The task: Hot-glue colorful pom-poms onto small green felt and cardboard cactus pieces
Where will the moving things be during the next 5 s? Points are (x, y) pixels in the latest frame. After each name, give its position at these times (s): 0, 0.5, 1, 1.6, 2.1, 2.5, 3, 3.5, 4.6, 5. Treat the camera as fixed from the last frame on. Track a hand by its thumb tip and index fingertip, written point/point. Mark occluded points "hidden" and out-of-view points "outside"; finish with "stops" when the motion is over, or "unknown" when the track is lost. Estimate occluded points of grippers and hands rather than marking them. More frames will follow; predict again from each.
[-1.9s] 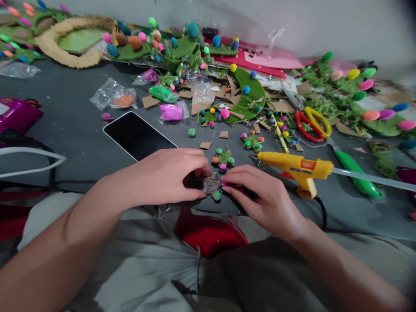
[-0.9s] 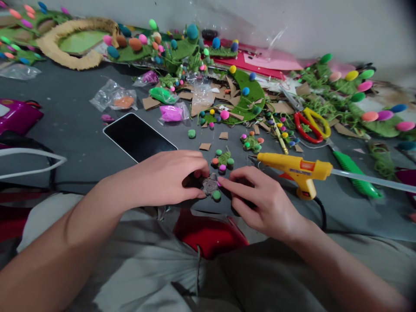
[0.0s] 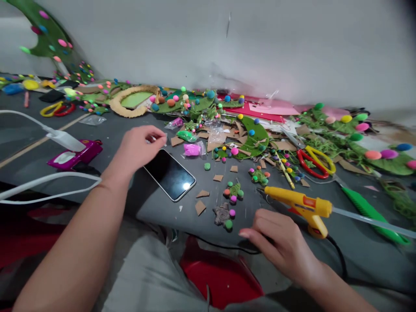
plastic bag of orange clay: (153, 139) (156, 139) (160, 133) (229, 184) (236, 192) (238, 199) (237, 198) (233, 191) (181, 158) (182, 158)
left hand: (171, 142)/(165, 143) (168, 143)/(159, 138) (170, 135)/(163, 131) (226, 188)/(237, 180) (233, 199)/(240, 188) (239, 203)/(246, 198) (242, 202)/(242, 197) (235, 195)/(236, 189) (183, 157)/(184, 153) (183, 156)/(185, 147)
right hand: (243, 229)/(257, 244) (243, 229)/(255, 246) (243, 228)/(255, 246) (247, 203)/(239, 193) (243, 203)/(243, 198) (243, 204)/(245, 202) (247, 204)/(247, 209) (256, 205)/(256, 201) (247, 222)/(242, 221) (250, 217)/(242, 209)

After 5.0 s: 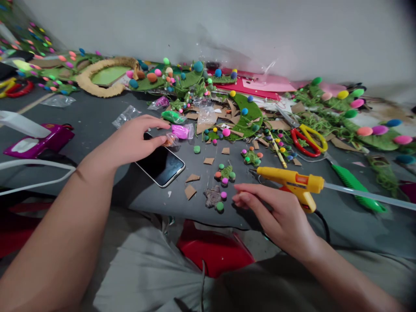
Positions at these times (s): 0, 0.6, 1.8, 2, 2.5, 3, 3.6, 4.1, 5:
plastic bag of orange clay: (169, 141) (171, 143) (230, 183) (230, 185) (228, 180) (225, 180) (227, 188) (209, 160) (176, 146)
small orange clay ball: hidden (241, 201) (247, 188) (246, 190) (244, 187) (242, 184) (242, 187) (242, 189) (245, 205)
left hand: (169, 138)/(171, 129) (170, 140)/(167, 139) (232, 190)/(223, 178) (232, 191)/(227, 179) (228, 185)/(223, 177) (227, 187)/(223, 176) (232, 195)/(227, 189) (211, 169)/(207, 159) (171, 143)/(174, 137)
right hand: (241, 198)/(232, 191) (235, 205)/(236, 203) (236, 195)/(238, 188) (234, 197)/(235, 190) (246, 187)/(246, 192) (240, 191)/(238, 184) (240, 192)/(239, 194) (244, 193)/(244, 200) (233, 207)/(246, 214)

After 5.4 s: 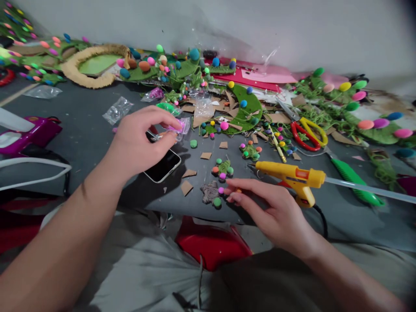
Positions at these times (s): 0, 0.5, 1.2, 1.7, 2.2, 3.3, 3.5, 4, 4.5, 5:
small orange clay ball: (238, 192) (239, 198) (239, 197) (239, 197) (238, 185) hidden hidden (202, 159) stops
left hand: (175, 134)/(182, 130) (200, 162)/(210, 166) (185, 149)/(197, 150) (171, 134)/(182, 136) (175, 140)/(187, 141) (232, 198)/(237, 186) (224, 185)/(226, 174) (207, 153)/(209, 150) (207, 163)/(210, 151) (207, 165)/(210, 152)
right hand: (235, 195)/(227, 188) (233, 201)/(230, 200) (237, 197)/(230, 194) (232, 202)/(233, 198) (239, 191)/(231, 185) (230, 195)/(230, 193) (222, 204)/(233, 182) (237, 201)/(241, 187) (231, 194)/(231, 198) (227, 195)/(222, 195)

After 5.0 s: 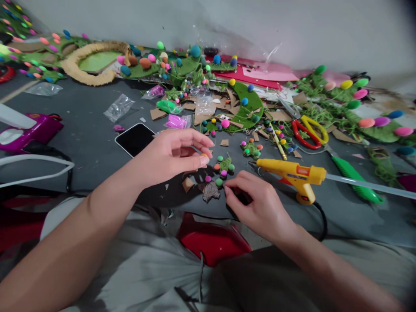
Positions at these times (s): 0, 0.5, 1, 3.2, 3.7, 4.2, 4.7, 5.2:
small orange clay ball: (204, 157) (205, 159) (206, 167) (181, 193) (182, 197) (186, 201) (188, 203) (201, 187)
yellow hot glue gun: (295, 173) (295, 173) (295, 173) hidden hidden (262, 182) (265, 188) (295, 175)
left hand: (209, 162)/(212, 149) (209, 165)/(213, 155) (211, 174)/(215, 162) (182, 198)/(187, 198) (186, 205)/(184, 206) (189, 208)/(213, 193) (190, 208)/(213, 193) (205, 195)/(209, 194)

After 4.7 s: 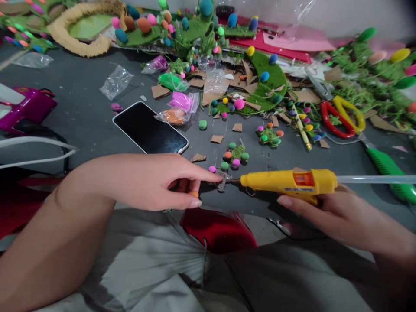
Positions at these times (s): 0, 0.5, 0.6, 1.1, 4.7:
small orange clay ball: (194, 194) (209, 178) (220, 179) (230, 179) (231, 177)
yellow hot glue gun: (293, 183) (332, 168) (331, 168) (334, 169) (344, 171)
plastic bag of green clay: (172, 82) (172, 82) (172, 82) (172, 82) (174, 70)
left hand: (196, 200)/(222, 184) (215, 188)/(218, 186) (227, 186)/(227, 183) (227, 178)/(241, 175) (175, 88)/(176, 69)
right hand: (279, 199)/(304, 219) (309, 182)/(309, 177) (303, 181)/(305, 183) (307, 182)/(317, 195) (279, 254)/(283, 253)

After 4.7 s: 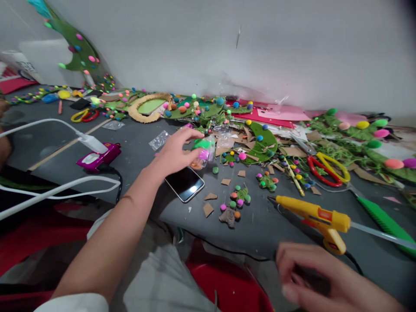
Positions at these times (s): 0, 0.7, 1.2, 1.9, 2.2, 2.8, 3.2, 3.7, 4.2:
plastic bag of green clay: (203, 144) (241, 203) (245, 211) (244, 207) (200, 155) (190, 140) (197, 150) stops
small green clay ball: hidden hidden hidden (265, 214) (280, 235) (261, 224) (261, 216) (262, 226) hidden
left hand: (202, 150)/(203, 139) (242, 216)/(248, 195) (244, 220)/(254, 204) (239, 212)/(248, 202) (206, 163)/(204, 149) (188, 146)/(186, 136) (235, 196)/(241, 191) (243, 208)/(249, 204) (257, 228)/(259, 215)
right hand: (283, 294)/(288, 298) (265, 215)/(262, 206) (257, 220)/(259, 212) (272, 216)/(270, 224) (266, 234)/(267, 243) (255, 226)/(248, 221) (261, 221)/(249, 212) (255, 230)/(256, 228) (255, 226)/(253, 224)

